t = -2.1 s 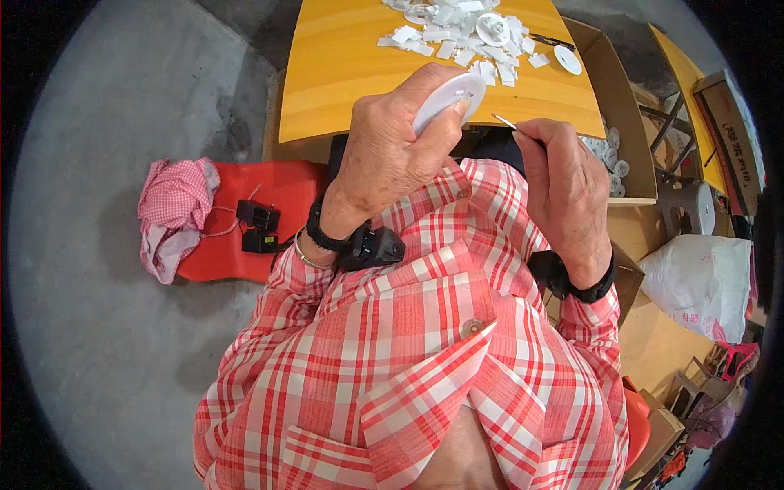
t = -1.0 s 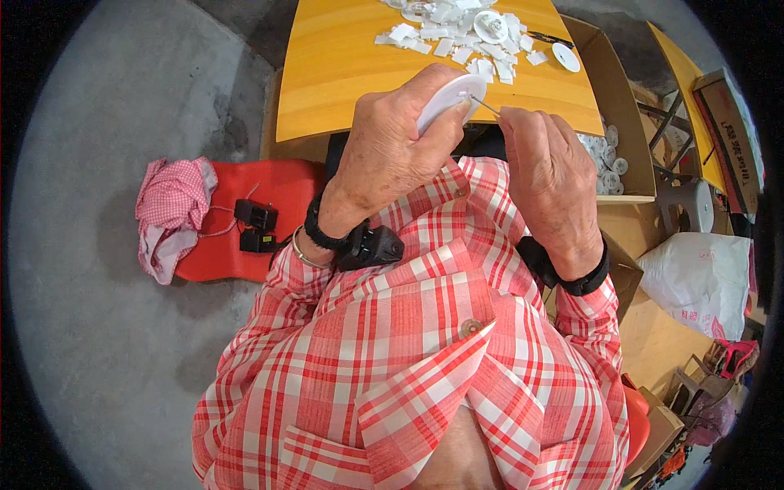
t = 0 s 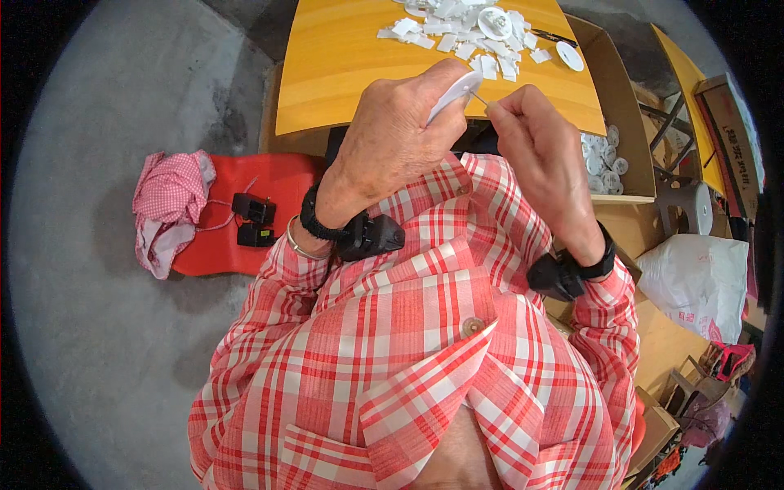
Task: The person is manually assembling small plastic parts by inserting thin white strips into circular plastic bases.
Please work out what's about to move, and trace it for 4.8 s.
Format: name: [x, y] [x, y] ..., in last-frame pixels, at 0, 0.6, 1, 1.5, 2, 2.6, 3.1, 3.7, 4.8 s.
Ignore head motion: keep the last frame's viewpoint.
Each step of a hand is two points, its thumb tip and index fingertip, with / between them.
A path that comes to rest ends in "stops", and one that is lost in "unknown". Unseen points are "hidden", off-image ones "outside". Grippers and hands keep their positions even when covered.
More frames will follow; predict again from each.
round white plastic base: [454, 96] [427, 75] [449, 83] [446, 92] [450, 101] [565, 141] [564, 249] hidden hidden
small black-handled screwdriver: [484, 102] hidden hidden hidden [548, 79] stops
left hand: [461, 102]/[463, 79] [436, 84]/[442, 54] [433, 71]/[454, 65] [442, 80]/[455, 82] [450, 94]/[454, 80] [436, 126]/[445, 110] [426, 143]/[428, 127] [419, 108]/[416, 97] [392, 38]/[390, 34]
right hand: [498, 116]/[510, 118] [539, 83]/[533, 94] [542, 72]/[547, 71] [538, 62]/[538, 56] [467, 107]/[471, 110] [577, 149]/[567, 146] [563, 252]/[555, 251] [579, 227]/[575, 227] [537, 107]/[537, 105]

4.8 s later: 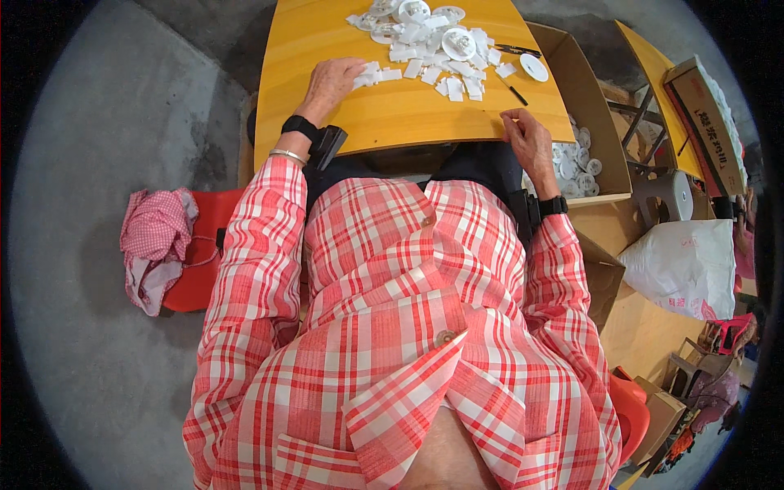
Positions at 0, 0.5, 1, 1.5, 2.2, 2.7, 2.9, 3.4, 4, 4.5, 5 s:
round white plastic base: [459, 44] [457, 42] [458, 48] [408, 89] [390, 97] stops
thin white rectangular cover strip: [369, 69] [392, 106] [392, 110] [370, 85] [382, 77] [397, 87] [401, 89] [408, 91] stops
left hand: [362, 68]/[359, 64] [395, 95]/[392, 98] [391, 97]/[392, 100] [366, 90]/[367, 77] [374, 87]/[374, 73] [387, 86]/[386, 77] [392, 84]/[392, 80] [365, 78]/[366, 82] [283, 167]/[288, 167] [310, 246]/[297, 244] [299, 278]/[291, 266]
right hand: [506, 119]/[506, 118] [461, 51]/[464, 29] [465, 53]/[462, 38] [419, 91]/[414, 81] [414, 97]/[416, 85] [413, 99]/[417, 81] [406, 107]/[412, 89] [417, 97]/[414, 92] [415, 99]/[409, 82] [420, 101]/[414, 86] [424, 99]/[417, 84]

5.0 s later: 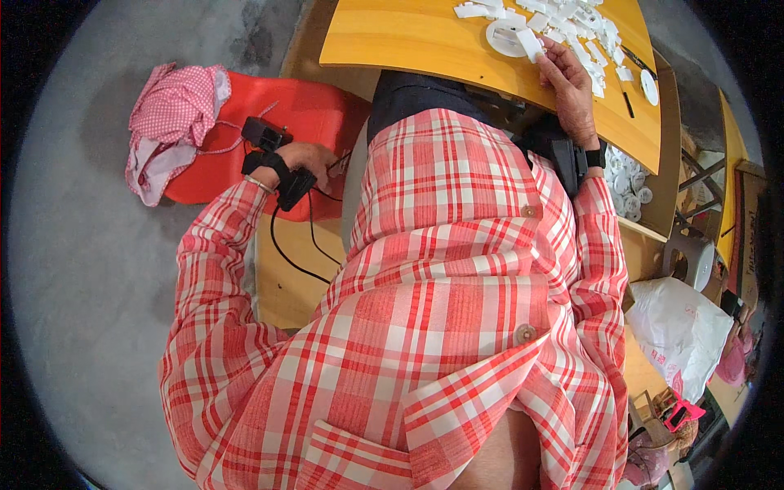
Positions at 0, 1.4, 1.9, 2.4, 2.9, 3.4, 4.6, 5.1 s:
round white plastic base: [507, 37] [507, 37] [507, 37] [521, 48] [554, 19] hidden hidden hidden
thin white rectangular cover strip: [530, 44] [539, 49] [558, 46] [558, 45] [572, 32] hidden [662, 34] [655, 32]
left hand: [326, 190]/[320, 174] [185, 108]/[190, 112] [286, 42]/[273, 40] [519, 66]/[494, 26] [551, 28]/[545, 9] unknown
right hand: [541, 58]/[537, 40] [549, 62]/[544, 48] [565, 62]/[560, 44] [564, 59]/[560, 44] [583, 46]/[573, 31] unknown

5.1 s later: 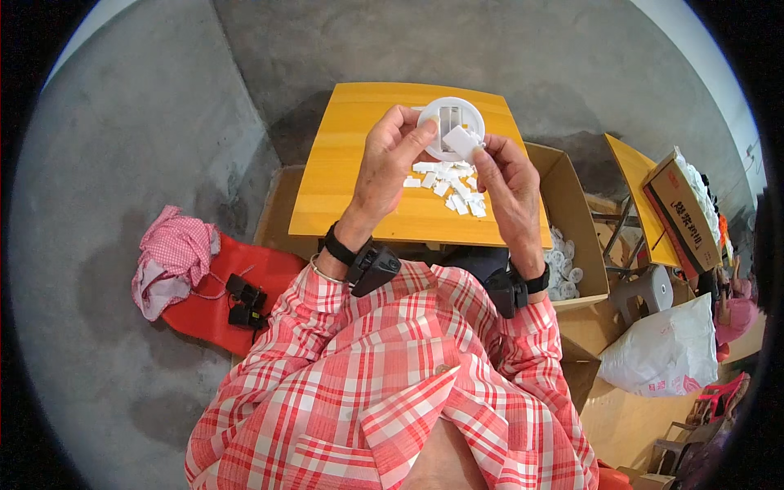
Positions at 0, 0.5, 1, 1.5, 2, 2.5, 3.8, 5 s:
round white plastic base: [451, 129] [454, 142] [449, 133] [454, 132] [458, 135] [458, 134] [463, 145] [464, 150]
left hand: [429, 123]/[431, 120] [446, 172]/[442, 117] [445, 162]/[428, 110] [459, 167]/[442, 109] [462, 171]/[444, 110] [465, 170]/[447, 108] [452, 183]/[447, 116] [456, 190]/[448, 119]
right hand: [476, 153]/[472, 145] [491, 148]/[487, 127] [484, 151]/[494, 141] [491, 135]/[505, 129] [480, 134]/[495, 125] [478, 134]/[491, 127] [484, 140]/[497, 132] [487, 144]/[497, 135]

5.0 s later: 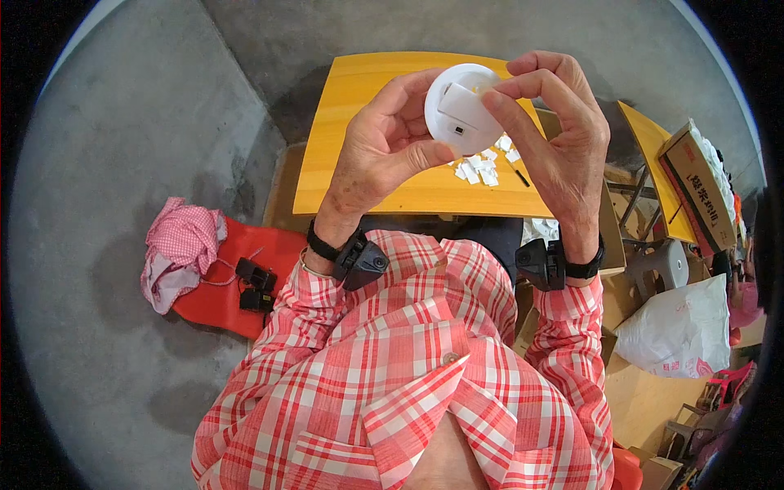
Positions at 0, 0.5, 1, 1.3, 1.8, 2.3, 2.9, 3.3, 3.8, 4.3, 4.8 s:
round white plastic base: [467, 109] [466, 111] [467, 112] [469, 114] [459, 114] [439, 116] [448, 124] [445, 122] [455, 134] [456, 139] [440, 130]
thin white rectangular cover strip: [466, 105] [465, 110] [466, 112] [466, 113] [457, 112] [446, 118] [448, 124] [444, 121] [453, 134] [454, 138] [439, 128]
left hand: [459, 155]/[447, 76] [459, 156]/[447, 78] [456, 155]/[446, 80] [459, 159]/[451, 82] [454, 153]/[445, 85] [430, 109]/[425, 92] [451, 127]/[439, 100] [455, 135]/[444, 102] [462, 150]/[454, 119] [465, 155]/[458, 122] [448, 133]/[444, 111]

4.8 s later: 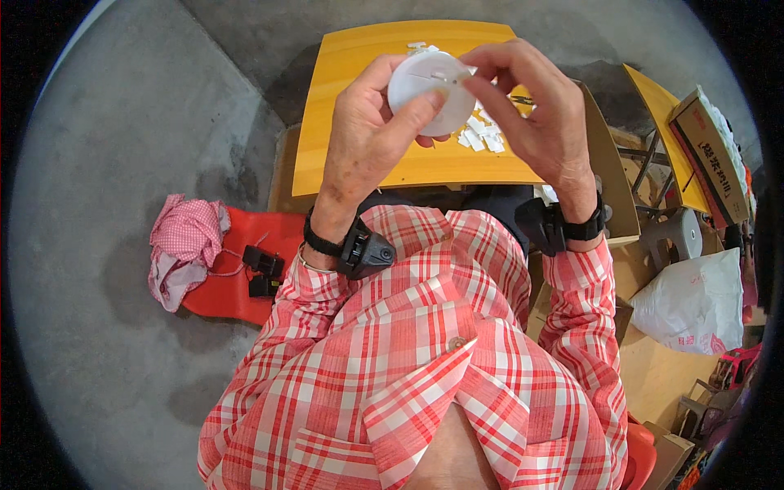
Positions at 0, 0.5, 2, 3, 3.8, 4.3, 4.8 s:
round white plastic base: [431, 93] [423, 85] [424, 97] [447, 111] stops
thin white rectangular cover strip: [430, 91] [423, 86] [432, 96] [448, 110] hidden hidden [447, 109]
left hand: [440, 95]/[435, 72] [433, 90]/[422, 60] [423, 83]/[430, 74] [453, 135]/[453, 91] [451, 146]/[451, 95] stops
right hand: [480, 82]/[481, 68] [458, 115]/[466, 82] [453, 126]/[455, 97] [475, 103]/[482, 92] unknown

